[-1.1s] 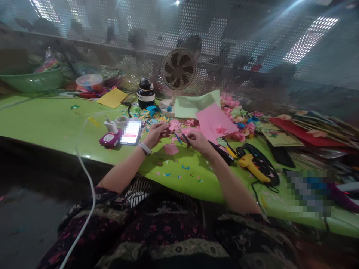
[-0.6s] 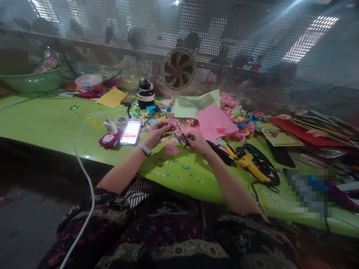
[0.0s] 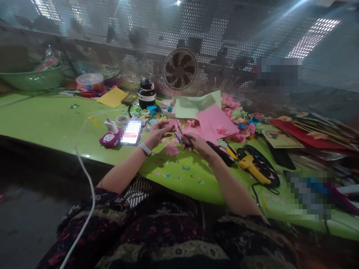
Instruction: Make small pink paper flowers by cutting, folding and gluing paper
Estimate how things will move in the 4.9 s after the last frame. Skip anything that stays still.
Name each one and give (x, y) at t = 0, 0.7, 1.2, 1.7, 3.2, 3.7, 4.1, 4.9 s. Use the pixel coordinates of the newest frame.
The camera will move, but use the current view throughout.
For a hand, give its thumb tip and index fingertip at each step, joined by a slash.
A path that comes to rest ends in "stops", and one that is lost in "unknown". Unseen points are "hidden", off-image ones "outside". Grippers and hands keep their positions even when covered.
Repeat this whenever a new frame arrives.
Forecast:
left hand: (175, 126)/(170, 124) (176, 127)/(171, 125) (175, 126)/(171, 125) (174, 126)/(170, 124) (167, 124)/(169, 123) (173, 129)/(171, 125) (171, 126)/(168, 126) (169, 133)/(167, 128)
right hand: (179, 137)/(183, 142) (179, 138)/(184, 142) (178, 137)/(186, 142) (179, 137)/(186, 142) (186, 143)/(190, 143) (186, 143)/(189, 142) (185, 145)/(188, 145) (175, 153)/(171, 148)

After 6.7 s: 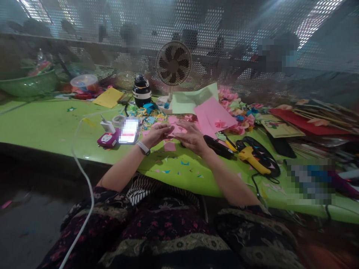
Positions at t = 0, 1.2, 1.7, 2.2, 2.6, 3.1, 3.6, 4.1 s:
right hand: (176, 137)/(171, 136) (179, 130)/(180, 131) (179, 129)/(183, 130) (179, 128)/(184, 133) (177, 131)/(181, 134) (177, 130)/(178, 125) (178, 130)/(178, 123) (179, 138)/(172, 128)

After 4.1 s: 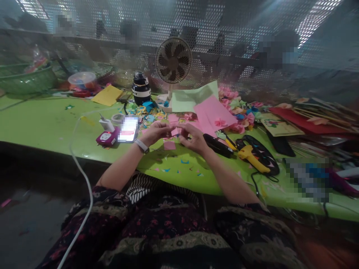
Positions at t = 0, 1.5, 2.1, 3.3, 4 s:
left hand: (174, 128)/(170, 132) (176, 131)/(178, 129) (177, 132)/(177, 130) (177, 133)/(178, 131) (180, 134)/(179, 137)
right hand: (179, 137)/(172, 127) (178, 129)/(180, 131) stops

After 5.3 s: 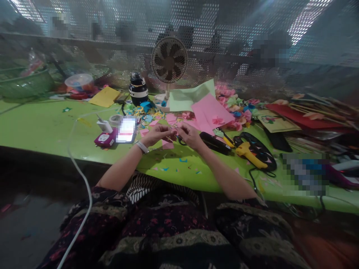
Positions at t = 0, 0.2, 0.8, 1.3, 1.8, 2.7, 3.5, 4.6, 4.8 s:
dark-handled scissors: (180, 139) (180, 139) (179, 135) (180, 136) (179, 132) stops
small pink paper square: (174, 130) (174, 130) (169, 126) (168, 124) (169, 121) (169, 125) (170, 124) (169, 123) (168, 122)
left hand: (175, 132)/(174, 136) (174, 129)/(173, 132) (172, 123)/(170, 126) (171, 122)/(168, 123) (167, 119)/(164, 120) stops
right hand: (175, 128)/(179, 134) (174, 128)/(178, 134) (183, 143)/(185, 140) (185, 144)/(188, 143) (172, 130)/(181, 132) (168, 134)/(176, 136) (169, 132)/(178, 135) stops

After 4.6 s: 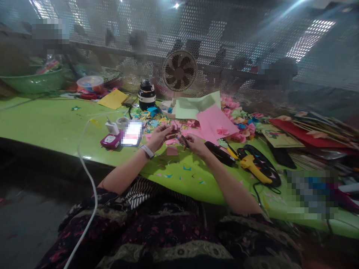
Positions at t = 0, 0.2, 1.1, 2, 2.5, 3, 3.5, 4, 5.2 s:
small pink paper square: (176, 129) (175, 128) (174, 127) (174, 127) (174, 126) (173, 126) (170, 129) (168, 131) (177, 139)
left hand: (175, 126)/(173, 128) (175, 125)/(172, 128) (174, 124)/(170, 128) (173, 124)/(170, 128) (174, 124)/(170, 128) (173, 124)/(170, 128) (169, 122)/(171, 124) (168, 124)/(169, 123) (180, 137)/(184, 123)
right hand: (177, 138)/(184, 143) (176, 138)/(184, 143) (176, 138)/(184, 144) (174, 138)/(184, 144) (174, 138)/(183, 144) (175, 138)/(184, 144) (185, 138)/(190, 141) (185, 143)/(189, 144) (174, 138)/(176, 140)

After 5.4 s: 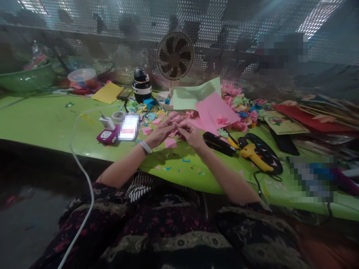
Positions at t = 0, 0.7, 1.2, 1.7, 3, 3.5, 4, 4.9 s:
yellow hot glue gun: (254, 155) (254, 155) (254, 155) (254, 155) (251, 151) (281, 137) (203, 117) (197, 119)
small pink paper square: (177, 126) (178, 125) (182, 125) (183, 143) (185, 145) stops
left hand: (178, 127)/(180, 115) (170, 121)/(173, 115) (164, 124)/(166, 123) (172, 125)/(170, 123) (174, 126)/(170, 126) (175, 125)/(169, 125) (176, 123)/(170, 121) (174, 120)/(170, 123)
right hand: (174, 127)/(178, 130) (176, 124)/(178, 125) (179, 127)/(180, 128) (180, 144)/(186, 146) (246, 156)/(252, 153) (264, 139)/(263, 139) (185, 119)/(190, 118) (185, 124)/(190, 121)

